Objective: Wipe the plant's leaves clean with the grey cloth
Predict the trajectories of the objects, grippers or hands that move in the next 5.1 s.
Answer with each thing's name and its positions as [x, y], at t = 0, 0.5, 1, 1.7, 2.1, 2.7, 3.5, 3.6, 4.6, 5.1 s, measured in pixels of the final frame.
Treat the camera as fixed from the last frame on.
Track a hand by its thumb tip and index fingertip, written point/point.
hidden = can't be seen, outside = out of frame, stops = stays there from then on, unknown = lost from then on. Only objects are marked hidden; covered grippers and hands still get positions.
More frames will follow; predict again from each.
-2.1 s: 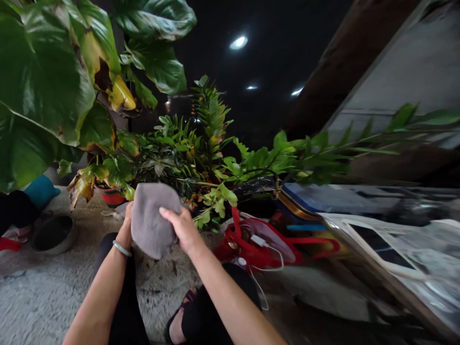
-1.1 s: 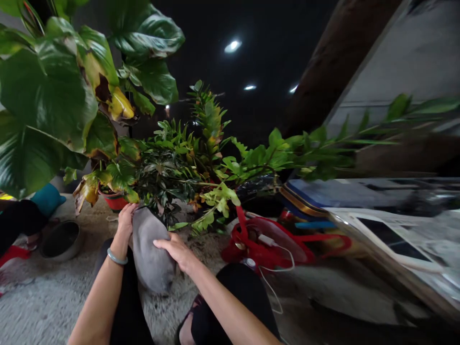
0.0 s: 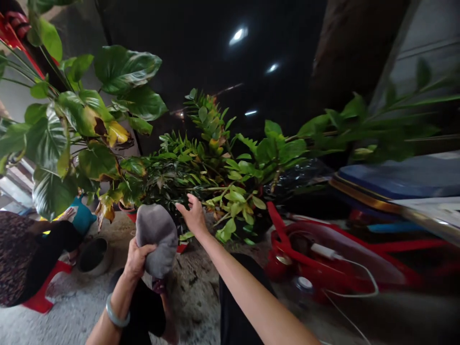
grey cloth: [157, 240] [160, 184] [155, 182] [171, 192] [173, 196] [169, 190] [174, 241] [164, 229] [158, 245] [175, 235]
left hand: [160, 246]/[155, 242] [161, 193]/[159, 191] [146, 172]/[149, 175] [168, 193]/[168, 195] [170, 190]/[171, 189] [166, 184]/[167, 183] [173, 225]/[174, 225] [162, 213]/[164, 212] [155, 231]/[156, 231] [174, 220]/[174, 218]
right hand: [178, 206]/[184, 196] [178, 212]/[179, 214] [185, 215]/[181, 209] [187, 216]/[185, 213] [190, 217]/[188, 213] [190, 216]/[188, 213] [193, 217]/[191, 214] [193, 218]/[190, 212] [192, 217]/[189, 212] [192, 217]/[191, 215]

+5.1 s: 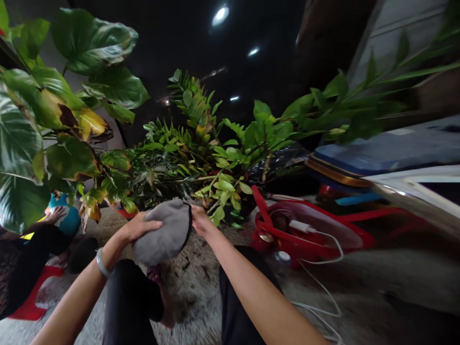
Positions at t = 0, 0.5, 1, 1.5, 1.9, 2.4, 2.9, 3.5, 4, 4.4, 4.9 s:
grey cloth: [164, 233] [172, 210] [169, 201] [161, 192] [128, 195] [128, 219] [142, 257] [146, 233] [167, 231] [165, 189] [165, 232]
left hand: [162, 217]/[163, 215] [171, 205]/[170, 202] [167, 199]/[168, 200] [160, 201]/[162, 201] [124, 188]/[127, 186] [121, 206]/[124, 204] [141, 240]/[143, 240] [143, 219]/[145, 217] [167, 218]/[167, 218] [163, 186]/[163, 187] [162, 224]/[163, 224]

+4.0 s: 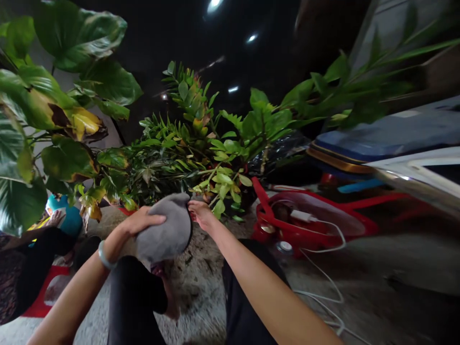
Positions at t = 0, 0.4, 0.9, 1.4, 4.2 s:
grey cloth: [165, 228] [162, 186] [163, 229] [177, 230] [161, 199]
left hand: [165, 215]/[166, 215] [160, 183]/[160, 184] [160, 221]/[162, 221] [174, 234]/[176, 236] [159, 211]/[153, 202]
right hand: [183, 208]/[185, 206] [182, 207]/[182, 203] [187, 202]/[183, 203] [172, 232]/[178, 224] [160, 196]/[165, 192]

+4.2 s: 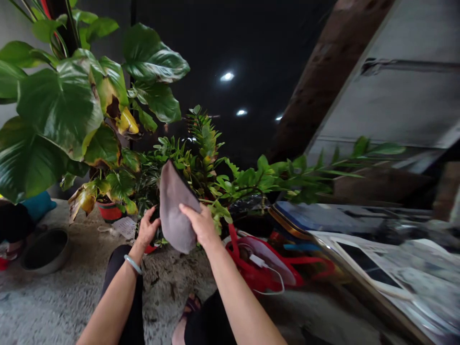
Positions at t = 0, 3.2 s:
grey cloth: [177, 208] [165, 190]
left hand: [160, 219]/[155, 209] [138, 208]/[141, 207]
right hand: [179, 205]/[180, 203] [167, 195]/[168, 191]

